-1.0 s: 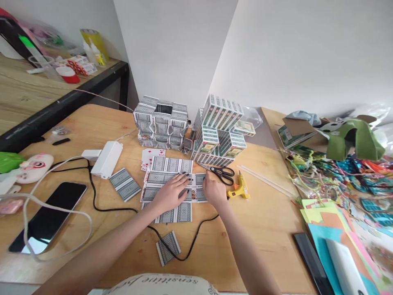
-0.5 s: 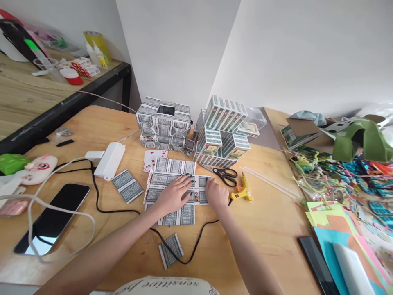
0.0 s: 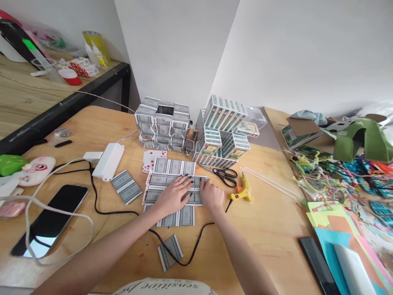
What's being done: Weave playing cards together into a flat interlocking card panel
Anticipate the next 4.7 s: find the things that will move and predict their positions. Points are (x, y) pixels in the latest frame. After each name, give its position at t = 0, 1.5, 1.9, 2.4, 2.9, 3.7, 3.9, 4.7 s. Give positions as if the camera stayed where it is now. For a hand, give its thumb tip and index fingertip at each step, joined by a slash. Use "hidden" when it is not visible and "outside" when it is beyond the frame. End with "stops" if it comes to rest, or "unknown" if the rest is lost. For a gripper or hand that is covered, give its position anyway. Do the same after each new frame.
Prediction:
woven playing card panel: (172, 193) (170, 192) (170, 192) (170, 193) (180, 192) (186, 191) (187, 191) (184, 194)
small grey patterned playing card piece: (127, 187) (127, 187) (127, 187) (127, 187) (127, 187) (132, 194) (132, 194) (165, 179)
left hand: (190, 194)/(195, 185) (197, 176)/(203, 170) (199, 175)/(203, 170) (199, 175)/(205, 173) (152, 162)/(157, 157) (136, 190)/(130, 171) (137, 185)/(136, 181) (153, 173)/(158, 164)
right hand: (203, 181)/(207, 187) (194, 199)/(194, 196) (193, 196)/(194, 200) (194, 196)/(195, 198) (203, 196)/(205, 198) (208, 194)/(209, 193) (210, 192)/(210, 196) (179, 189)/(180, 187)

